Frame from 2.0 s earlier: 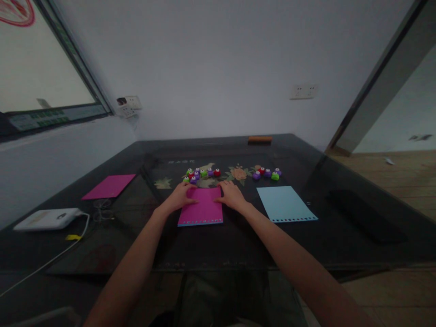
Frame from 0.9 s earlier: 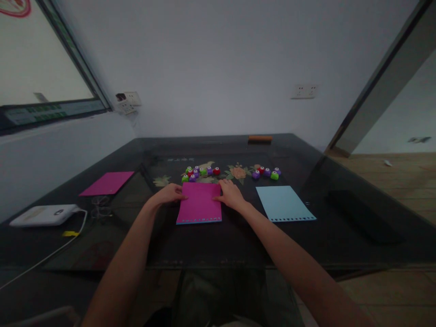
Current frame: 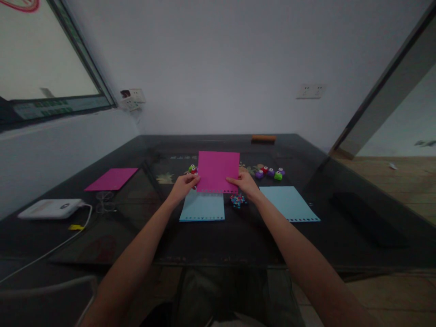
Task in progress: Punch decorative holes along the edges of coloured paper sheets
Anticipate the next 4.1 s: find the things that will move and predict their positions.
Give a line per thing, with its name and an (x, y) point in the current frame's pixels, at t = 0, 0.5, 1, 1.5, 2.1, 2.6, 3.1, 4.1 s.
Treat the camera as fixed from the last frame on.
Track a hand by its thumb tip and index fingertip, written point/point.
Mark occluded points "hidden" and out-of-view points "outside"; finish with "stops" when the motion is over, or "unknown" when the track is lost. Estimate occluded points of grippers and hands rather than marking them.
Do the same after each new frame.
magenta paper sheet: (218, 172) (220, 170) (220, 168) (221, 169) (222, 170) (226, 167) (228, 164) (262, 164)
green craft punch: (188, 176) (188, 176) (188, 176) (188, 176) (188, 176) (188, 176) (189, 176) (241, 186)
left hand: (201, 178)/(200, 183) (202, 178)/(201, 182) (202, 178)/(201, 182) (203, 178)/(202, 183) (204, 179)/(203, 184) (182, 175)/(183, 171) (189, 180)/(188, 176) (239, 188)/(237, 182)
right hand: (226, 179)/(227, 181) (226, 178)/(226, 176) (226, 179)/(226, 172) (226, 179)/(226, 171) (227, 182)/(226, 172) (230, 177)/(231, 170) (232, 175)/(233, 169) (264, 178)/(264, 169)

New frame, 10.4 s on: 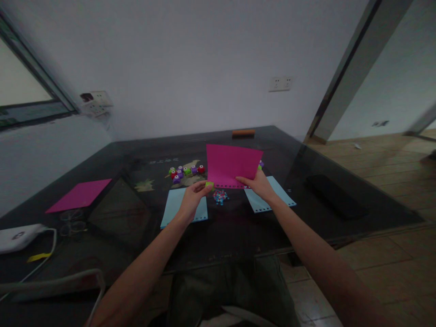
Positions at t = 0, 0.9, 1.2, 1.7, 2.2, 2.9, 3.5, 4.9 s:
magenta paper sheet: (232, 167) (233, 167) (233, 167) (234, 167) (235, 166) (238, 163) (240, 162) (285, 154)
green craft punch: (209, 185) (210, 185) (211, 187) (214, 186) (216, 187) (215, 192) (213, 191) (237, 160)
left hand: (213, 186)/(213, 182) (214, 187)/(214, 181) (215, 187)/(216, 181) (217, 187)/(218, 182) (220, 189)/(219, 184) (217, 199)/(220, 186) (210, 197)/(218, 183) (239, 162)/(240, 158)
right hand: (237, 178)/(237, 170) (238, 178)/(237, 171) (238, 177)/(238, 169) (239, 178)/(239, 173) (240, 177)/(240, 171) (242, 175)/(242, 169) (243, 174)/(243, 169) (284, 166)/(286, 163)

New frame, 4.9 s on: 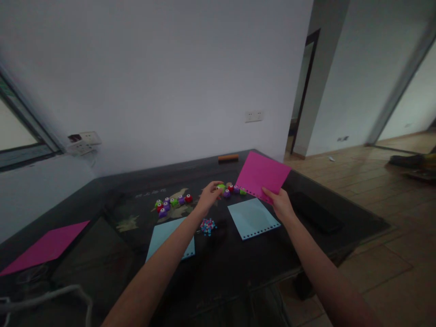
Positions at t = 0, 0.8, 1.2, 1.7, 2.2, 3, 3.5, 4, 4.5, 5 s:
magenta paper sheet: (262, 177) (261, 176) (252, 183) (236, 200) (237, 201) (254, 205) (254, 213) (253, 214) stops
green craft punch: (221, 187) (232, 195) hidden hidden hidden (230, 194) stops
left hand: (223, 189)/(223, 184) (233, 196)/(233, 191) (223, 194)/(226, 191) (223, 209)/(223, 213) (223, 211)/(222, 215) (228, 218)/(231, 215) (233, 226)/(239, 218) (236, 233)/(242, 222) stops
right hand: (263, 188)/(264, 185) (262, 188)/(263, 184) (257, 194)/(256, 189) (245, 209)/(243, 204) (251, 198)/(251, 196) (265, 200)/(266, 198) (264, 204)/(264, 202) (263, 205)/(263, 203) (262, 205)/(262, 202) (266, 204)/(265, 200)

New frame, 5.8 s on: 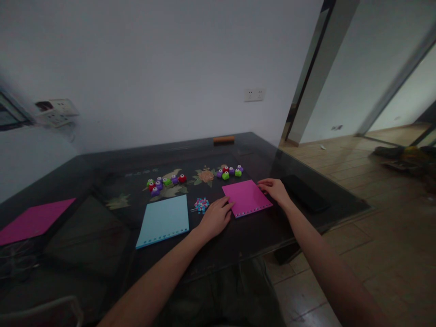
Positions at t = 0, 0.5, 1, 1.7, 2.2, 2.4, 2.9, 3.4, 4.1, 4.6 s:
light blue paper sheet: (164, 220) (164, 220) (164, 220) (164, 220) (164, 220) (164, 220) (164, 220) (163, 216) (164, 192) (167, 186)
left hand: (230, 212)/(235, 204) (228, 208)/(233, 199) (170, 192)/(175, 190) (155, 206)/(158, 198) (161, 215)/(161, 198) (161, 215)/(161, 199) (161, 213)/(160, 198) (153, 206)/(150, 203) (150, 192)/(154, 191) (163, 200)/(163, 205)
right hand: (259, 186)/(258, 183) (261, 184)/(259, 182) (240, 181)/(239, 179) (181, 198)/(181, 193) (176, 211)/(179, 196) (176, 210)/(178, 195) (177, 209)/(178, 195) (179, 206)/(177, 194) (181, 188)/(181, 188) (185, 183)/(184, 182)

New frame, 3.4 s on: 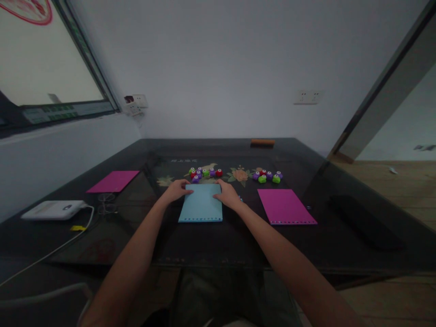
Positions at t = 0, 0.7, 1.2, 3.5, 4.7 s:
light blue paper sheet: (202, 202) (208, 181) (211, 177) (196, 165) (201, 166)
red craft punch: (219, 174) hidden hidden (218, 173) (235, 182)
left hand: (193, 191)/(191, 188) (195, 178)/(197, 179) (204, 188)/(202, 192) (194, 179)/(192, 186) (200, 180)/(197, 187)
right hand: (215, 197)/(214, 185) (220, 181)/(219, 181) (225, 177)/(223, 176) (217, 177)/(220, 171) (232, 187)/(230, 177)

